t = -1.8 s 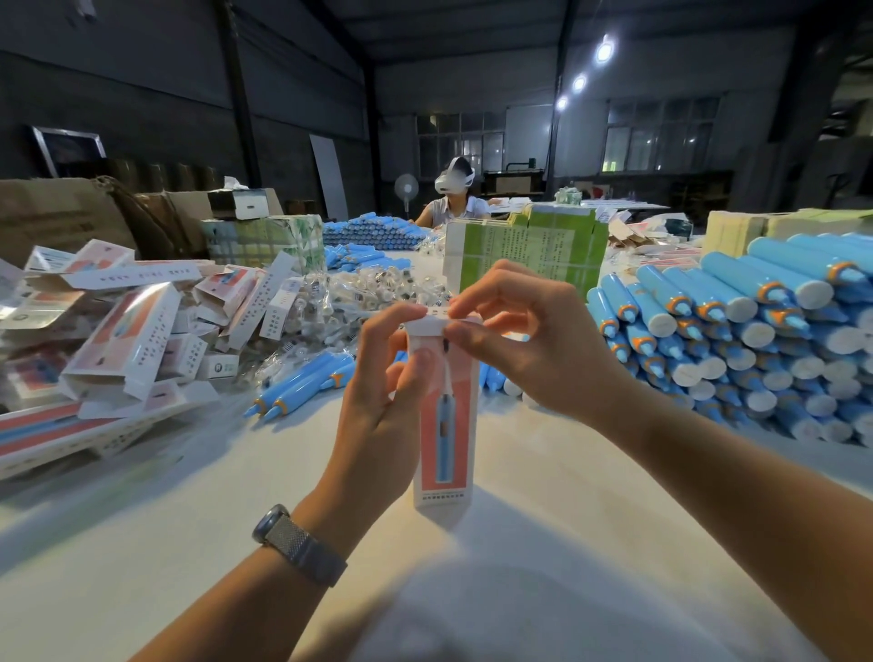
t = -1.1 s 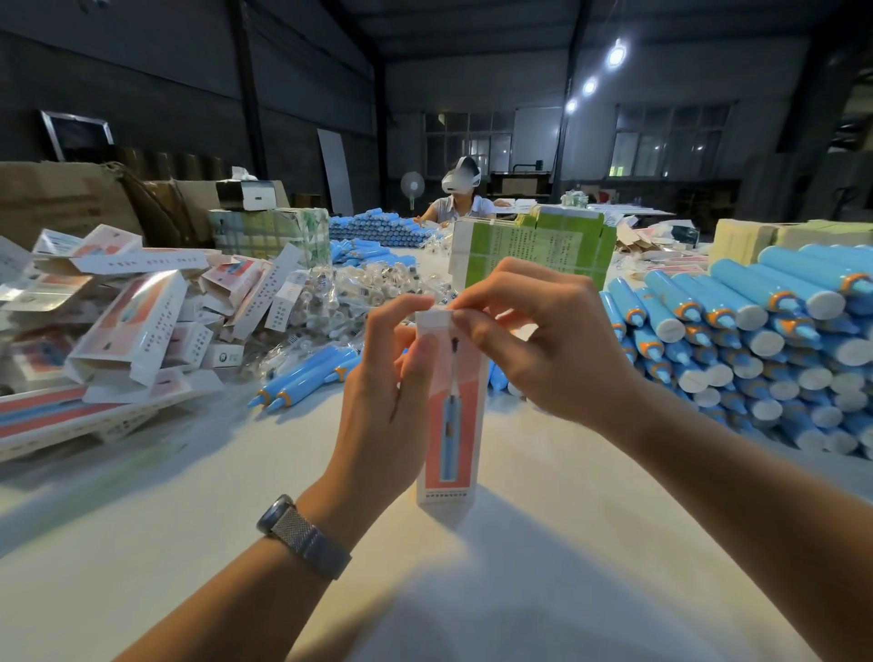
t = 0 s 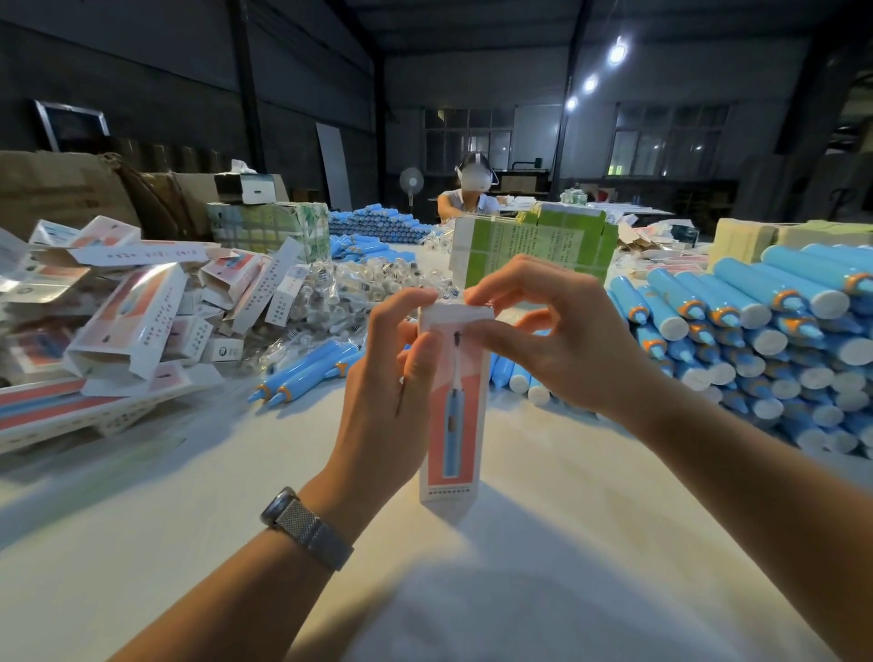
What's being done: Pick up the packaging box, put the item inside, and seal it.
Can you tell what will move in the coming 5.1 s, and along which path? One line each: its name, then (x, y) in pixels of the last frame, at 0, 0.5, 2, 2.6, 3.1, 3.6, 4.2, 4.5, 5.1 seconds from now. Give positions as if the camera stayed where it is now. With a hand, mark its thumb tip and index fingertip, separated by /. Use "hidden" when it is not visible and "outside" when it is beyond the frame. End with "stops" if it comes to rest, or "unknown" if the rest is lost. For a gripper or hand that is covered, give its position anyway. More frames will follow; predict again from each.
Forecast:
pink and white toothbrush box: (453, 404) (453, 405) hidden outside hidden hidden hidden hidden hidden
pink and white toothbrush box: (89, 404) (89, 404) (89, 404) (89, 404) (89, 404) (83, 411) (358, 348) (467, 367) (379, 370)

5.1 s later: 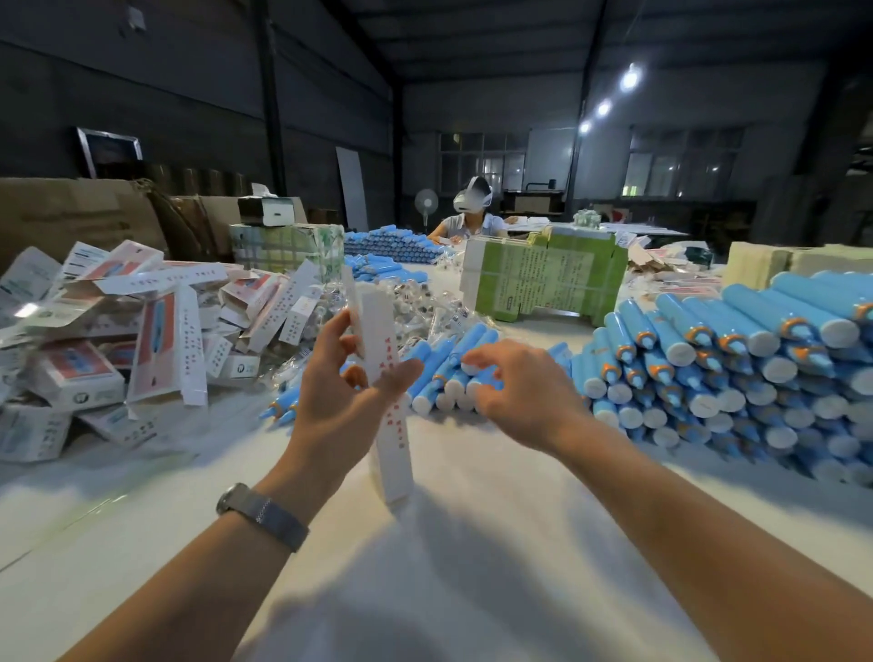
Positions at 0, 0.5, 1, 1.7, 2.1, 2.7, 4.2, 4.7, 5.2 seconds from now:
pink and white toothbrush box: (383, 396) (392, 398) (382, 406) (394, 422) (403, 421) (411, 383) (245, 326) (313, 338) (355, 352)
blue electric toothbrush handle: hidden (627, 329) (555, 368) (528, 250) (514, 262) hidden (316, 308) hidden hidden
wrapped white brush head: hidden hidden hidden hidden hidden hidden (373, 325) (429, 281) (414, 316)
left hand: (420, 366)/(374, 307) (437, 382)/(382, 316) (441, 377)/(391, 310) (442, 393)/(435, 356) (450, 387)/(416, 358) (448, 383)/(407, 372) (329, 323)/(295, 317) (404, 358)/(377, 357) (418, 365)/(387, 366)
right hand: (479, 384)/(457, 356) (604, 380)/(592, 365) (573, 370)/(551, 347) (597, 182)/(628, 173) (558, 186)/(605, 155) (446, 329)/(451, 333) (368, 314)/(369, 322) (450, 254)/(452, 257) (430, 306)/(417, 286)

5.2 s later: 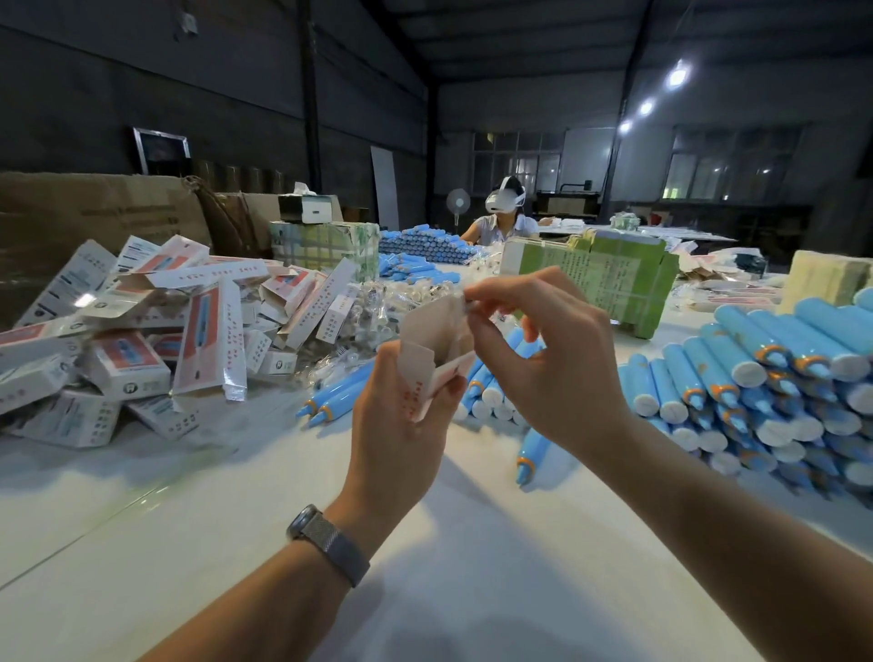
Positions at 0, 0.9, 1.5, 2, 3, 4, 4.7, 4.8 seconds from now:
pink and white toothbrush box: (430, 371) (458, 426) (483, 439) (490, 440) (488, 447) (495, 443) stops
left hand: (461, 373)/(430, 373) (456, 363)/(428, 298) (483, 375)/(478, 336) (479, 375)/(473, 337) (475, 362)/(486, 357) (482, 368)/(490, 318) (485, 369)/(506, 338) (481, 369)/(502, 340)
right hand: (478, 311)/(467, 290) (477, 369)/(494, 301) (500, 376)/(499, 328) (502, 376)/(519, 298) (495, 363)/(489, 350) (502, 347)/(502, 348) (513, 354)/(503, 347) (516, 368)/(510, 342)

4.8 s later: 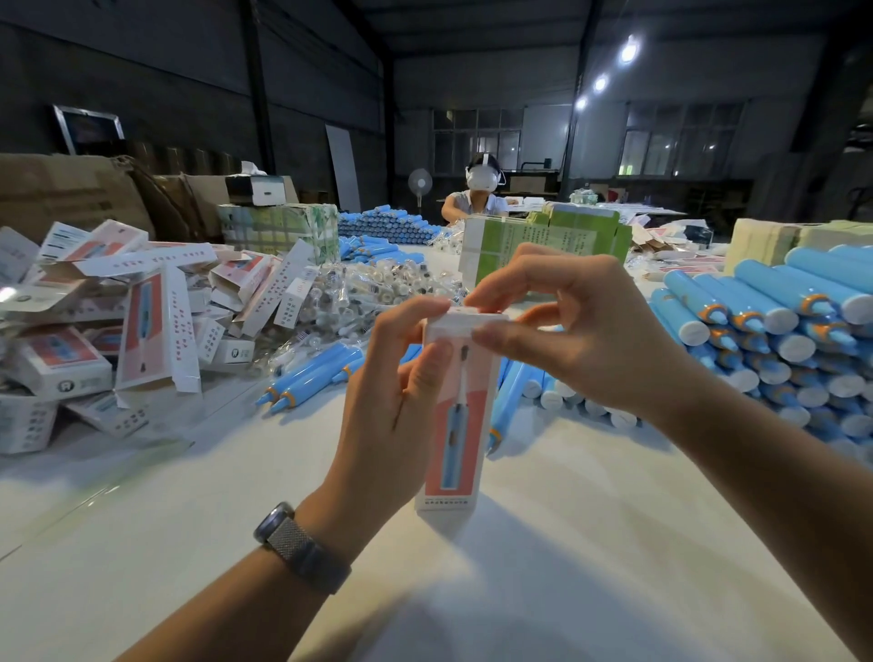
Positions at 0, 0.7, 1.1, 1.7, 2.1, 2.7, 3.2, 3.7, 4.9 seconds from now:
pink and white toothbrush box: (456, 412) (452, 416) (455, 413) hidden hidden outside hidden hidden hidden
pink and white toothbrush box: (157, 329) (157, 329) (157, 329) (157, 329) (157, 329) (157, 329) (157, 329) (179, 291) (427, 373)
left hand: (438, 338)/(456, 306) (428, 335)/(437, 322) (413, 338)/(438, 295) unknown
right hand: (473, 335)/(466, 309) (466, 340)/(460, 322) (443, 345)/(453, 294) unknown

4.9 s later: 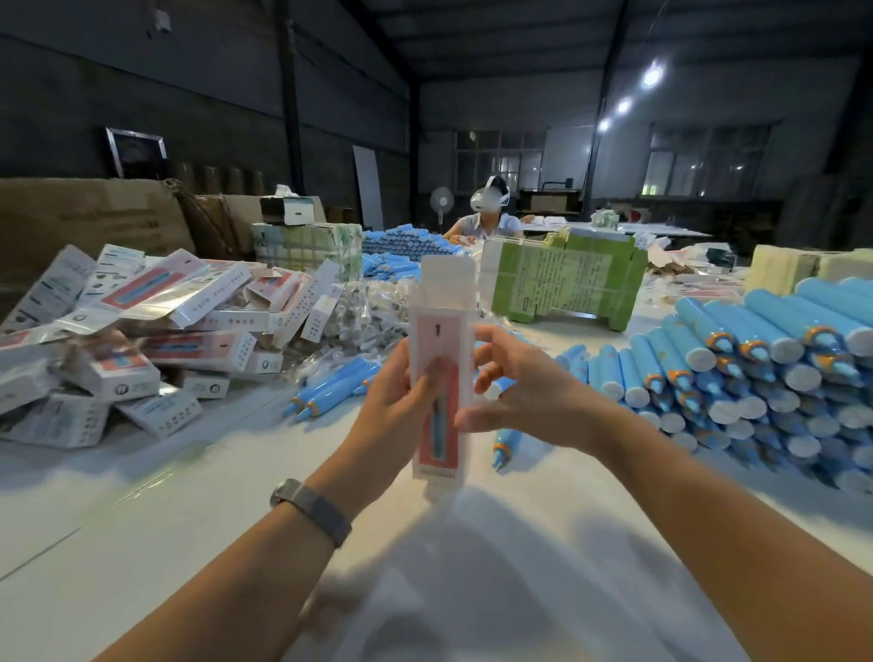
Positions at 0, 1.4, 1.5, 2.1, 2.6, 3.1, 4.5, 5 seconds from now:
pink and white toothbrush box: (441, 389) (428, 372) (423, 368) (403, 361) (352, 341) (350, 340) (418, 366) (412, 367)
blue electric toothbrush handle: (509, 434) (517, 265) (505, 274) hidden hidden (364, 331) hidden hidden
wrapped white brush head: hidden hidden hidden hidden hidden hidden (471, 310) (448, 333)
left hand: (445, 362)/(456, 346) (447, 384)/(421, 383) (444, 383)/(417, 381) (420, 371)/(396, 368) (376, 349)/(349, 344) (374, 351)/(354, 340) (446, 381)/(411, 378) (442, 381)/(414, 371)
right hand: (448, 424)/(444, 350) (516, 242)/(583, 168) (502, 255)/(564, 187) (457, 332)/(448, 320) (396, 346)/(396, 341) (395, 351)/(393, 352) (492, 256)/(491, 232) (446, 339)/(446, 340)

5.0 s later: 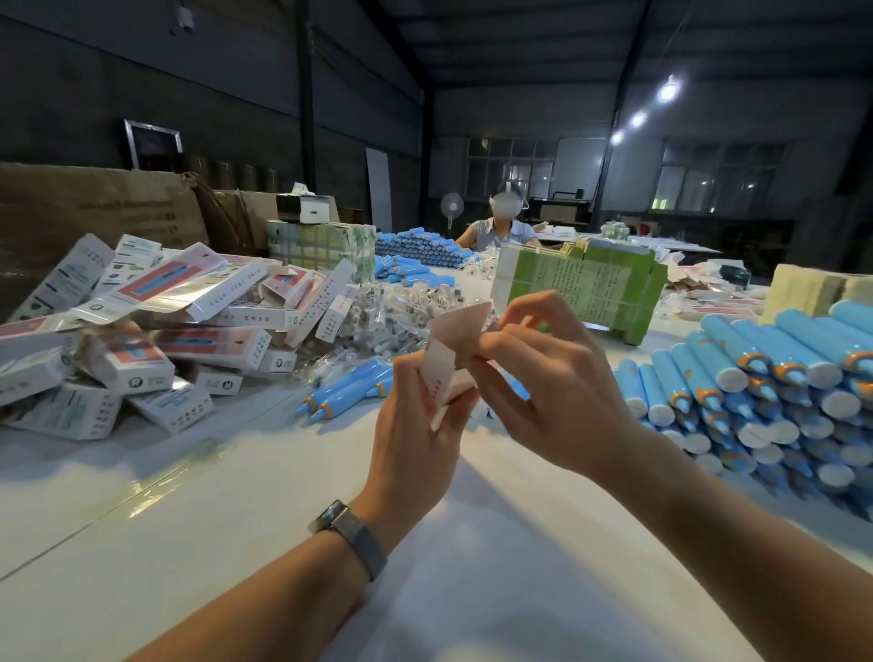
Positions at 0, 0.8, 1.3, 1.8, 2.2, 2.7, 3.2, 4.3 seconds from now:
pink and white toothbrush box: (445, 375) (498, 426) (503, 431) (505, 433) (509, 434) stops
left hand: (467, 390)/(441, 379) (477, 371)/(483, 316) (481, 371)/(500, 335) (485, 374)/(493, 336) (493, 375)/(507, 339) (497, 376)/(516, 338) (495, 381)/(510, 326) (498, 381)/(504, 327)
right hand: (479, 348)/(478, 349) (512, 364)/(541, 300) (525, 356)/(537, 344) (523, 357)/(555, 281) (526, 350)/(535, 325) (519, 361)/(517, 315) (527, 355)/(544, 350) (529, 346)/(525, 335)

